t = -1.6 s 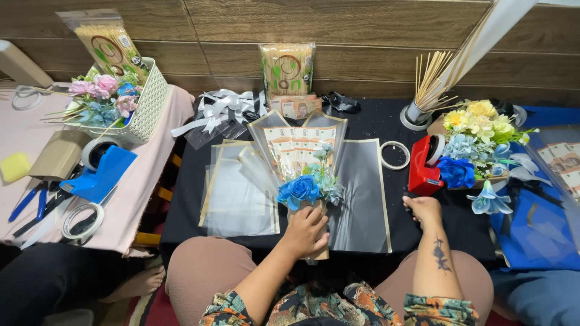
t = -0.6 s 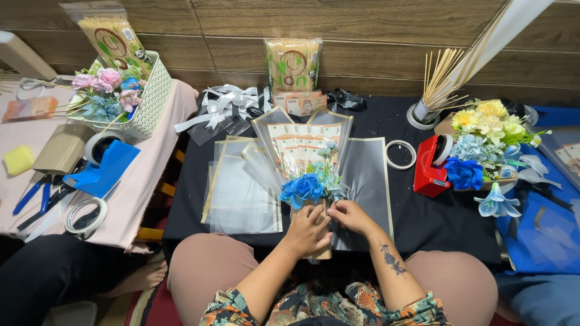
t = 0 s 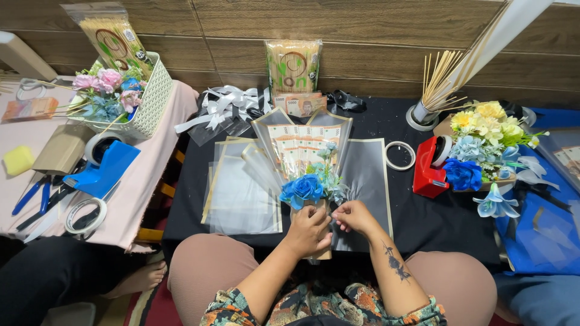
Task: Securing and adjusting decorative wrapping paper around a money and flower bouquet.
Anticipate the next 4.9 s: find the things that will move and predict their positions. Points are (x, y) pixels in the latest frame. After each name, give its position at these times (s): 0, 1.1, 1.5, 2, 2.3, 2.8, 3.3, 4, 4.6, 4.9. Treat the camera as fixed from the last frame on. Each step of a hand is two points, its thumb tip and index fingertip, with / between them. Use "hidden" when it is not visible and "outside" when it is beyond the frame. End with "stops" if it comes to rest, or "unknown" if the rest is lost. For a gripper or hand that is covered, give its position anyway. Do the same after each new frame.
money bouquet with blue flowers: (304, 178) (305, 178) (305, 179) (306, 178) (305, 178) (307, 178) (307, 177) (308, 176) (314, 171) (314, 172)
left hand: (332, 234)/(329, 219) (332, 234)/(330, 220) (332, 234)/(330, 218) (332, 235)/(331, 220) (331, 236)/(330, 214) (303, 223)/(305, 213) (306, 219)/(284, 209) (314, 217)/(283, 201) (317, 215)/(288, 197) (317, 213)/(287, 196)
right hand: (334, 216)/(333, 215) (328, 215)/(328, 210) (329, 214)/(329, 211) (334, 218)/(329, 216) (335, 218)/(329, 217) (347, 211)/(343, 207) (327, 217)/(330, 211) (325, 221)/(332, 218) (322, 227)/(329, 218) (361, 212)/(370, 204)

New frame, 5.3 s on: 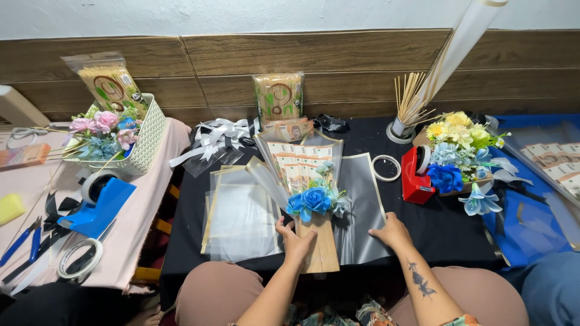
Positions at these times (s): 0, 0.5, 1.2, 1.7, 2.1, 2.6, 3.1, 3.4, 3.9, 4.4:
money bouquet with blue flowers: (309, 191) (310, 193) (294, 188) (299, 191) (297, 191) (289, 190) (296, 192) (308, 194) (313, 192) (315, 193)
translucent gold-edged wrapping sheet: (362, 208) (366, 204) (346, 199) (349, 204) (349, 205) (339, 207) (342, 204) (349, 191) stops
left hand: (314, 233)/(282, 220) (313, 233)/(286, 223) (301, 227)/(276, 222) (305, 229)/(282, 224) (304, 228)/(283, 224) (297, 226)/(278, 225) (303, 229)/(284, 226) (314, 234)/(295, 227) (316, 230)/(291, 223) (319, 235)/(291, 223)
right hand: (370, 232)/(388, 218) (382, 213)/(395, 204) (362, 212)/(358, 203) (348, 227)/(351, 207) (353, 225)/(351, 209) (342, 228)/(344, 207) (340, 230)/(346, 209) (341, 230)/(345, 214) (345, 227)/(343, 220) (343, 228)/(345, 226)

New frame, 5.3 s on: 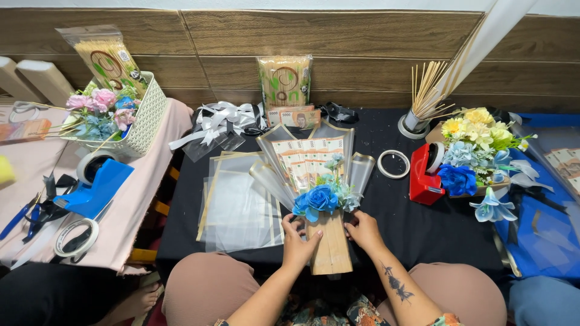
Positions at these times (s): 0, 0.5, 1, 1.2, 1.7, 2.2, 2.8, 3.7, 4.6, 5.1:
left hand: (320, 232)/(294, 216) (320, 231)/(295, 216) (320, 233)/(294, 217) (320, 232)/(294, 217) (321, 233)/(291, 218) (324, 234)/(294, 216) (324, 234)/(296, 216) (324, 235)/(295, 215) (322, 232)/(297, 215) (322, 231)/(300, 204)
right hand: (347, 224)/(346, 223) (346, 224)/(350, 225) (346, 224)/(350, 217) (349, 224)/(357, 217) (347, 223)/(351, 220) (350, 224)/(352, 220) (349, 222)/(351, 220) (350, 226)/(350, 224) (348, 220)/(365, 217) (350, 222)/(356, 215)

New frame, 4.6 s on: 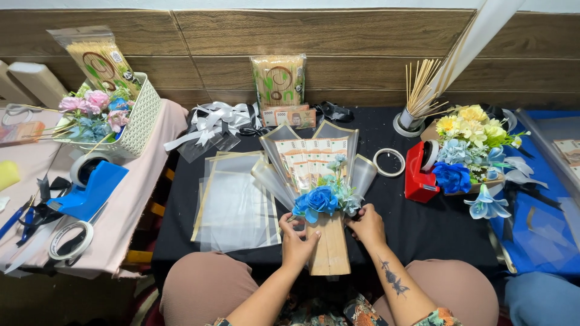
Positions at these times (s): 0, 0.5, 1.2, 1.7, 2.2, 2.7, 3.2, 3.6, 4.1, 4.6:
left hand: (318, 232)/(293, 215) (318, 231)/(296, 204) (318, 229)/(296, 202) (319, 228)/(297, 201) (318, 229)/(297, 202) (318, 230)/(294, 203) (317, 230)/(288, 205) (316, 230)/(287, 205) (317, 233)/(298, 218) (346, 238)/(341, 225)
right hand: (344, 219)/(361, 216) (346, 221)/(352, 215) (346, 220)/(348, 219) (346, 219)/(348, 215) (346, 220)/(349, 210) (344, 223)/(346, 223) (342, 222)/(343, 220) (343, 219)/(342, 218) (345, 222)/(343, 217) (343, 215)/(343, 210)

